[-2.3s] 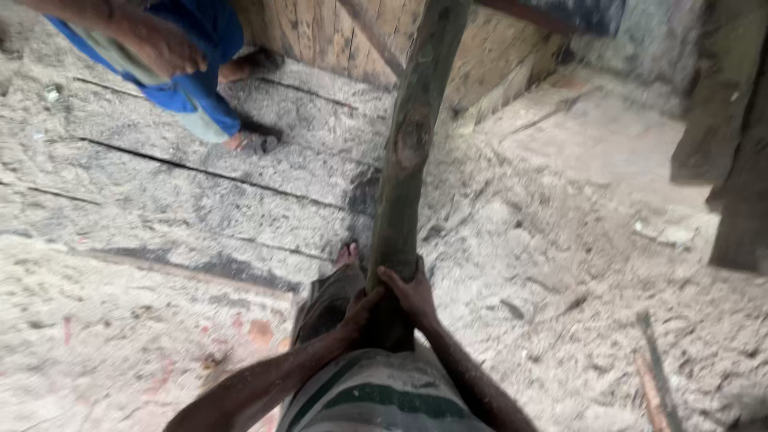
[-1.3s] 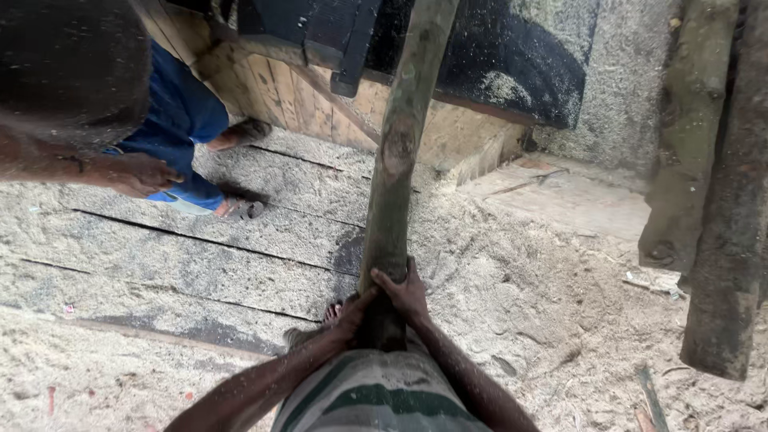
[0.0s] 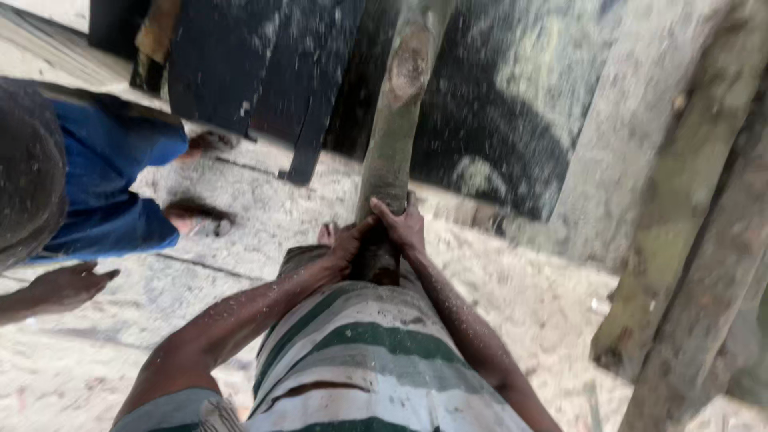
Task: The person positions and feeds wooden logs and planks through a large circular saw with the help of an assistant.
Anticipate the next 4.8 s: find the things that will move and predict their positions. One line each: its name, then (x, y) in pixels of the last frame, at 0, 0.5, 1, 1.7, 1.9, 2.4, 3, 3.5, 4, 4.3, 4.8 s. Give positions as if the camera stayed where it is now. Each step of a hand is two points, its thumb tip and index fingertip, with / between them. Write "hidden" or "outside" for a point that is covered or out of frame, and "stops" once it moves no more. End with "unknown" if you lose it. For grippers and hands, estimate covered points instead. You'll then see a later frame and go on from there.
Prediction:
greenish knotted log: (396, 132) (415, 56) (414, 38) (421, 14) (429, 4) outside outside outside (400, 292) (329, 410) outside
left hand: (373, 216)/(385, 223) (396, 154)/(401, 171) (420, 138)/(387, 152) (432, 89)/(408, 110) (424, 92)/(402, 107) (335, 264)/(318, 262) (306, 236)/(299, 237) (357, 253)/(352, 250) (366, 395)/(371, 373) outside outside
right hand: (375, 203)/(396, 194) (397, 135)/(419, 131) (411, 92)/(442, 88) (446, 72)/(439, 83) (459, 31)/(457, 46) (475, 69)/(501, 53) (582, 167)/(615, 172) (503, 250)/(502, 238) (403, 317)/(399, 301) (335, 414)/(344, 386) outside

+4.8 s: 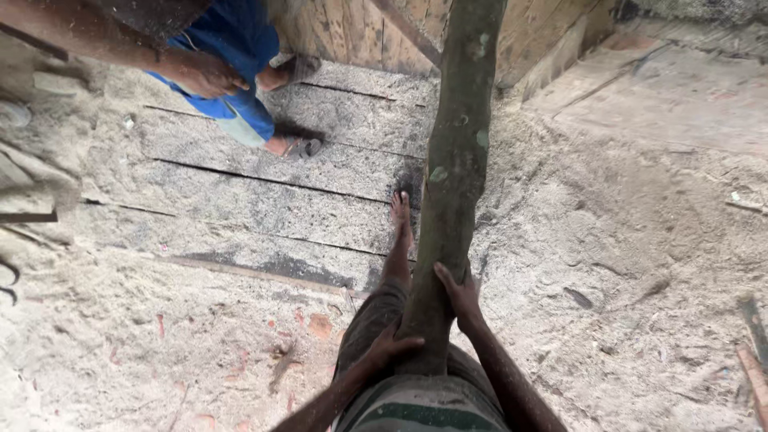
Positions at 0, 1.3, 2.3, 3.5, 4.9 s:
greenish knotted log: (454, 180) outside outside outside hidden
left hand: (421, 340)/(417, 314) (464, 153)/(423, 128) outside outside (416, 49)/(416, 78)
right hand: (439, 267)/(452, 256) (466, 75)/(473, 88) outside outside outside

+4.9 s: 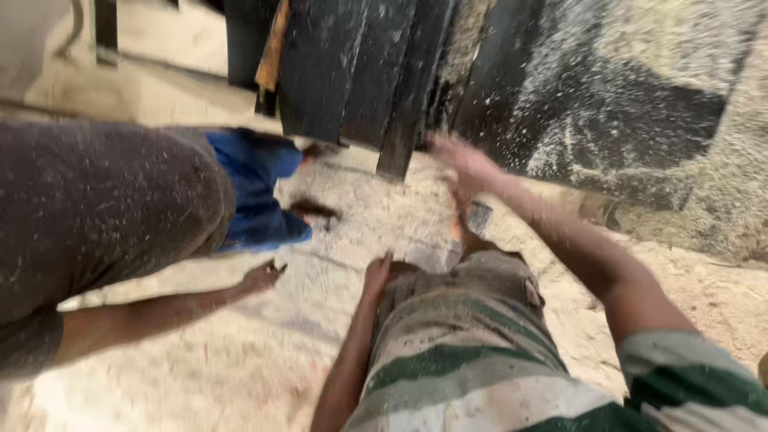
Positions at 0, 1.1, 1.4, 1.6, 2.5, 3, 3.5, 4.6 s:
greenish knotted log: hidden (452, 265) (415, 351) (394, 360) (397, 297) (411, 220) (433, 142) (463, 21)
left hand: (388, 247)/(393, 256) (436, 313)/(438, 290) outside/(383, 394) outside/(354, 419) (370, 406)/(366, 369) (385, 324)/(378, 299) (407, 242)/(386, 218) (431, 65)/(434, 61)
right hand: (434, 175)/(430, 145) (487, 417)/(491, 402) (433, 368)/(460, 343) (397, 361)/(424, 338) (396, 290)/(429, 271) (416, 215)/(451, 200) (411, 194)/(445, 177) (500, 62)/(507, 54)

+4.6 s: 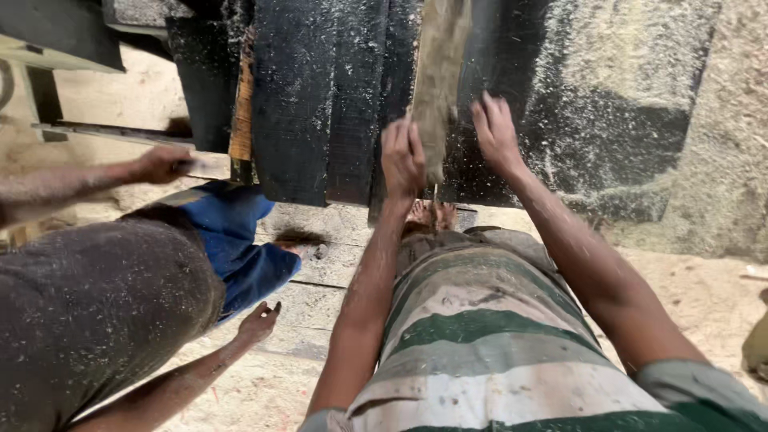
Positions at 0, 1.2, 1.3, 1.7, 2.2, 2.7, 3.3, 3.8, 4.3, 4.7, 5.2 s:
brown log with orange mark: outside outside outside outside outside (638, 289) (575, 272) (557, 282) (518, 320) (442, 414) outside
left hand: (412, 125)/(414, 117) (512, 273)/(504, 268) (521, 287)/(514, 278) (484, 335)/(471, 337) (589, 354)/(575, 335) (612, 376)/(579, 335) (498, 340)/(479, 320) (540, 380)/(509, 339) (512, 407)/(510, 384) outside outside

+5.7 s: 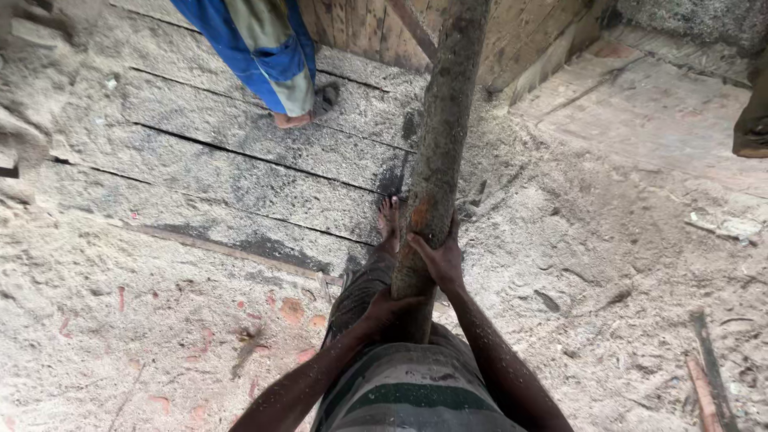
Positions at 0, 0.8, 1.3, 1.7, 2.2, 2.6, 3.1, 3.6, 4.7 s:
brown log with orange mark: (437, 166) (449, 111) (462, 63) (468, 15) outside outside outside outside outside
left hand: (418, 302)/(415, 295) (427, 252)/(424, 244) (441, 192)/(436, 188) (451, 142)/(441, 146) (470, 78)/(449, 83) (484, 6)/(467, 27) outside outside outside
right hand: (410, 238)/(452, 209) (421, 183)/(455, 163) (435, 125)/(457, 112) (443, 70)/(486, 49) outside outside outside outside outside

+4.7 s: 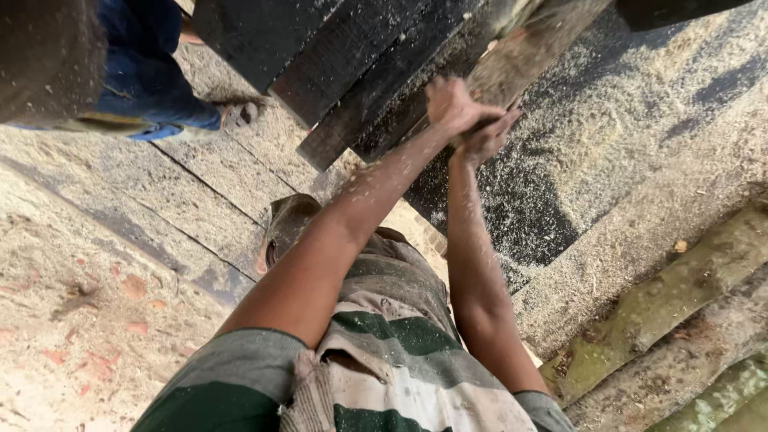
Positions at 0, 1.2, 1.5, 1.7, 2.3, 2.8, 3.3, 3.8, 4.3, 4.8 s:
brown log with orange mark: (528, 58) (545, 74) (550, 78) (550, 78) (385, 220) (283, 315) (251, 335) (270, 313) (278, 303) (309, 272)
left hand: (503, 112)/(467, 99) (235, 280)/(234, 284) (222, 262)/(232, 260) (239, 263)/(230, 252) (303, 317)/(306, 283) outside/(187, 419) outside outside/(164, 431) outside/(172, 404) (199, 417)/(200, 362)
right hand: (513, 118)/(502, 108) (532, 147)/(571, 147) (534, 296)/(559, 316) (436, 345)/(447, 361) (315, 412)/(320, 403) (217, 395)/(259, 371) (171, 431)/(211, 406) (184, 419)/(232, 391) (204, 392)/(252, 366) (239, 355)/(280, 331)

